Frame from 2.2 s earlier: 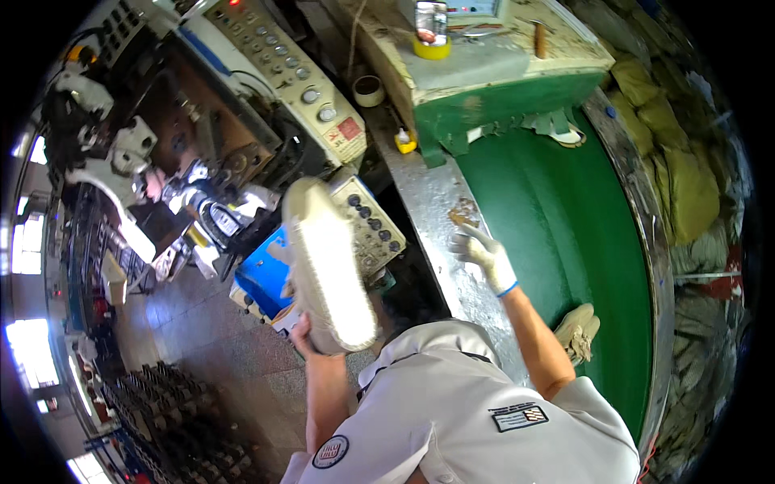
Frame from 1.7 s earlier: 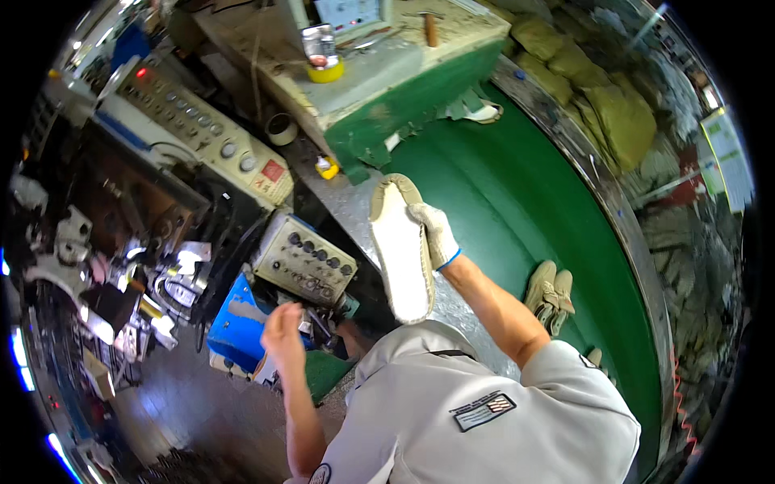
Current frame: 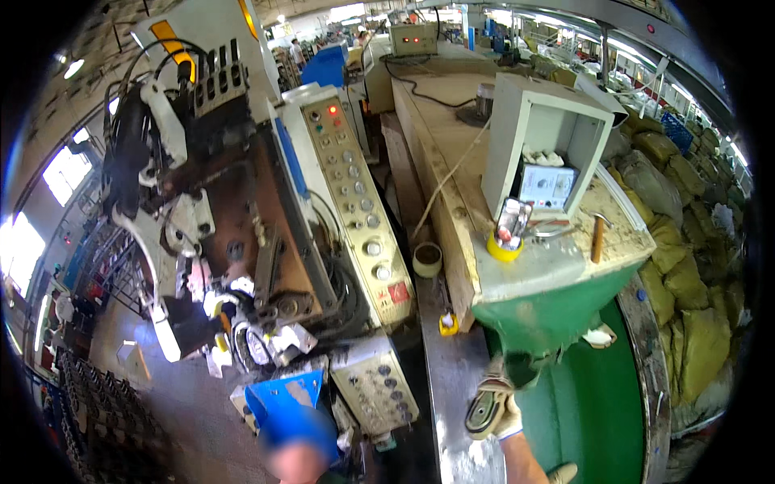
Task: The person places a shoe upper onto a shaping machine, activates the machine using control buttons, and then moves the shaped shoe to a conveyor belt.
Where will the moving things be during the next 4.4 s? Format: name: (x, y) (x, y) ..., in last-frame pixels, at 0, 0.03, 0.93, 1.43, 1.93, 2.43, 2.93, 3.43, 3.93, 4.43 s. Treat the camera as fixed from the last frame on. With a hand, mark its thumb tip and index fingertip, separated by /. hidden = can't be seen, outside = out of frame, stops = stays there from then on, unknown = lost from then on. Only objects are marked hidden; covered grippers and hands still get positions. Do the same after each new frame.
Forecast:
beige lace-up shoe on a last: (488, 401) (482, 400) (285, 397) (275, 387) (276, 385) (274, 383) (275, 381) (280, 384) (277, 386) (282, 406)
left hand: (318, 455)/(310, 453) (319, 455)/(309, 453) (251, 386)/(250, 372) (248, 375)/(247, 365) (250, 374)/(246, 363) (246, 382)/(267, 378) (263, 390)/(274, 381) (260, 385)/(279, 382) (257, 385)/(275, 383) (249, 398)/(261, 393)
right hand: (506, 390)/(490, 381) (502, 393)/(484, 387) (286, 384)/(289, 369) (281, 371)/(284, 356) (281, 371)/(288, 357) (285, 369)/(289, 358) (285, 369)/(287, 367) (290, 368)/(291, 367) (290, 365)/(285, 370) (316, 388)/(324, 383)

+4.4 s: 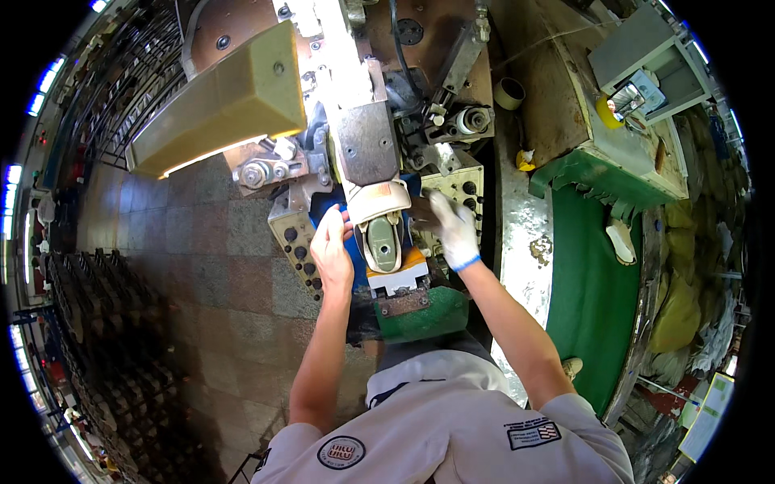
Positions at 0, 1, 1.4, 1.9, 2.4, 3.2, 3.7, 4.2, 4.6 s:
beige lace-up shoe on a last: (379, 220) (363, 194) (368, 178) (468, 276) (517, 297) (568, 354) stops
beige lace-up shoe on a last: (621, 242) (621, 242) (621, 242) (621, 242) (621, 242) (621, 242) (612, 250) (596, 261) (483, 240)
left hand: (334, 212)/(341, 204) (401, 221)/(349, 202) (394, 214)/(357, 195) (435, 317)/(475, 301) (529, 272)/(530, 269) (430, 285)/(415, 280) (420, 288)/(409, 285) (427, 264)/(422, 266) (421, 205)/(422, 201)
right hand: (434, 194)/(425, 192) (440, 282)/(443, 253) (479, 260)/(478, 238) (552, 246)/(496, 213) (576, 306)/(563, 257) (573, 301)/(572, 305) (608, 239)/(603, 251) (584, 272)/(569, 252) (490, 225)/(467, 214)

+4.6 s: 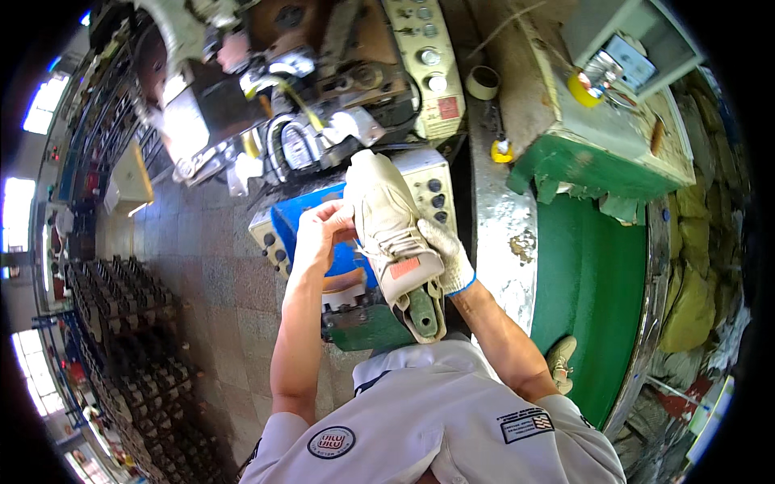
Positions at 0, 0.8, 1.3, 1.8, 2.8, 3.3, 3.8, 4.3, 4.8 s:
beige lace-up shoe on a last: (394, 242) (302, 196) (306, 194) (307, 193) (289, 213) (298, 203) (291, 195) (315, 278) (315, 278)
beige lace-up shoe on a last: (571, 188) (571, 188) (571, 188) (571, 188) (571, 188) (576, 207) (483, 255) (317, 231) (295, 194)
left hand: (351, 209)/(355, 206) (287, 198)/(312, 192) (292, 195)/(315, 195) (299, 196)/(310, 185) (302, 238)/(269, 212) (312, 233)/(284, 211) (311, 241)/(291, 216) (299, 200)/(302, 193) (279, 187)/(268, 172)
right hand: (421, 225)/(404, 214) (335, 172)/(326, 173) (336, 169)/(327, 177) (338, 165)/(326, 177) (549, 199)/(543, 211) (560, 205)/(562, 203) (496, 244)/(478, 239) (362, 208)/(355, 194) (333, 171)/(330, 158)

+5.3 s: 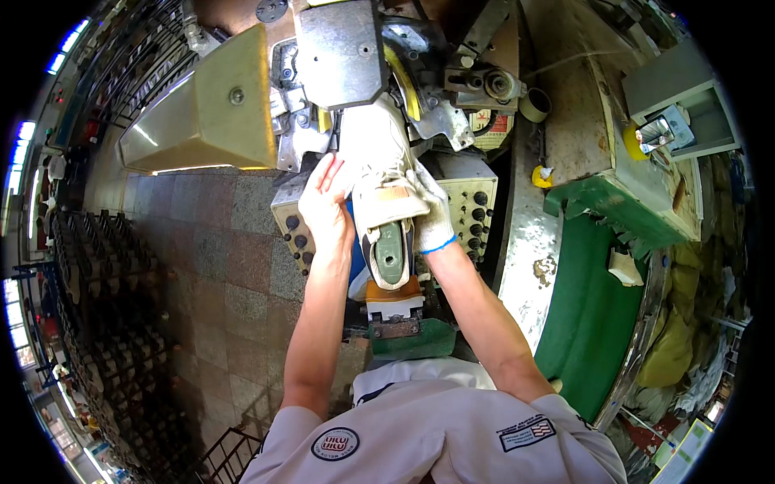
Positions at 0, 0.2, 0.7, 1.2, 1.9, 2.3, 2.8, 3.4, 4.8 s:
beige lace-up shoe on a last: (381, 191) (386, 195) (384, 193) (381, 192) (382, 191) (381, 195) (385, 212) (385, 212) (534, 314)
left hand: (346, 181)/(330, 157) (349, 186)/(333, 161) (348, 188)/(372, 189) (342, 179)/(371, 184) (347, 184)/(375, 192) (345, 184)/(373, 187) (337, 224)/(354, 212) (386, 297)/(361, 271) (529, 319)/(517, 286)
right hand: (408, 173)/(401, 157) (414, 175)/(403, 160) (411, 177)/(404, 165) (411, 176)/(399, 172) (412, 176)/(396, 180) (411, 173)/(397, 182) (441, 191)/(413, 185) (506, 265)/(504, 289) (543, 338)/(551, 316)

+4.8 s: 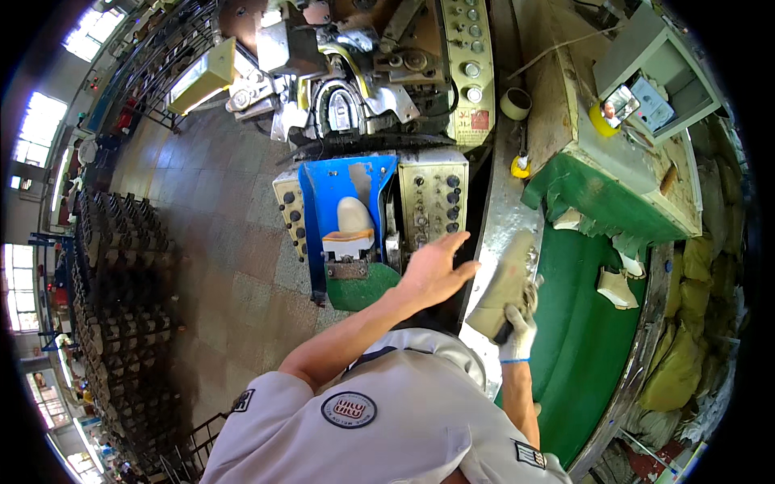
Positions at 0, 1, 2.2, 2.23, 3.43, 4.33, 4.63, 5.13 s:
beige lace-up shoe on a last: (354, 219) (354, 239) (509, 294) (516, 305) (546, 375) stops
beige lace-up shoe on a last: (503, 288) hidden (547, 400) stops
beige lace-up shoe on a last: (616, 288) (616, 288) (616, 288) (616, 288) (604, 292) (369, 189) (340, 152) (337, 148)
left hand: (475, 265)/(463, 235) (356, 262)/(344, 251) (372, 200)/(374, 195) (368, 202)/(367, 196) (366, 226)/(353, 227) (335, 163)/(335, 158) (308, 142)/(304, 130) (329, 159)/(342, 156)
right hand: (509, 309)/(521, 290) (512, 309)/(526, 301) (537, 273)/(532, 264) (543, 281)/(538, 277) (601, 297)/(594, 288) (395, 169)/(388, 168) (367, 128)/(361, 131) (365, 129)/(356, 135)

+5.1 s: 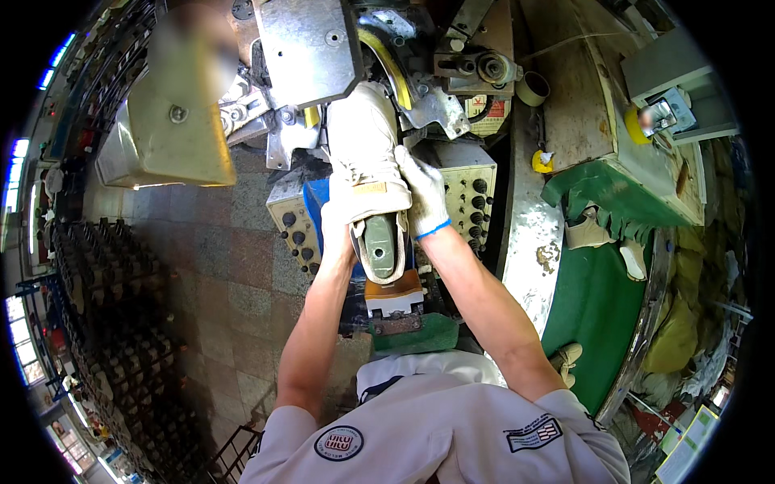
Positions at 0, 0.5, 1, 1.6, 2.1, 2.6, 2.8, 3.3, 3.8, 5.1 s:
beige lace-up shoe on a last: (369, 181) (370, 184) (375, 186) (367, 192) (362, 198) (343, 196) (347, 197) (376, 253) stops
beige lace-up shoe on a last: (589, 231) (589, 231) (589, 231) (589, 231) (589, 231) (594, 252) (600, 261) (508, 266) (390, 212) (369, 183)
left hand: (355, 191)/(368, 182) (349, 189)/(369, 187) (354, 190)/(369, 183) (323, 217)/(326, 202) (387, 216)/(335, 199) (358, 210)/(326, 192) (358, 221)/(321, 195) (343, 261)/(331, 237) (340, 185)/(332, 171) (347, 184)/(358, 187)
right hand: (402, 150)/(386, 155) (404, 158)/(388, 167) (405, 157)/(390, 170) (503, 226)/(490, 221) (565, 264)/(557, 270) (580, 247)/(581, 247) (587, 267)/(577, 252) (518, 245)/(492, 242) (422, 184)/(403, 171) (404, 159)/(386, 168)

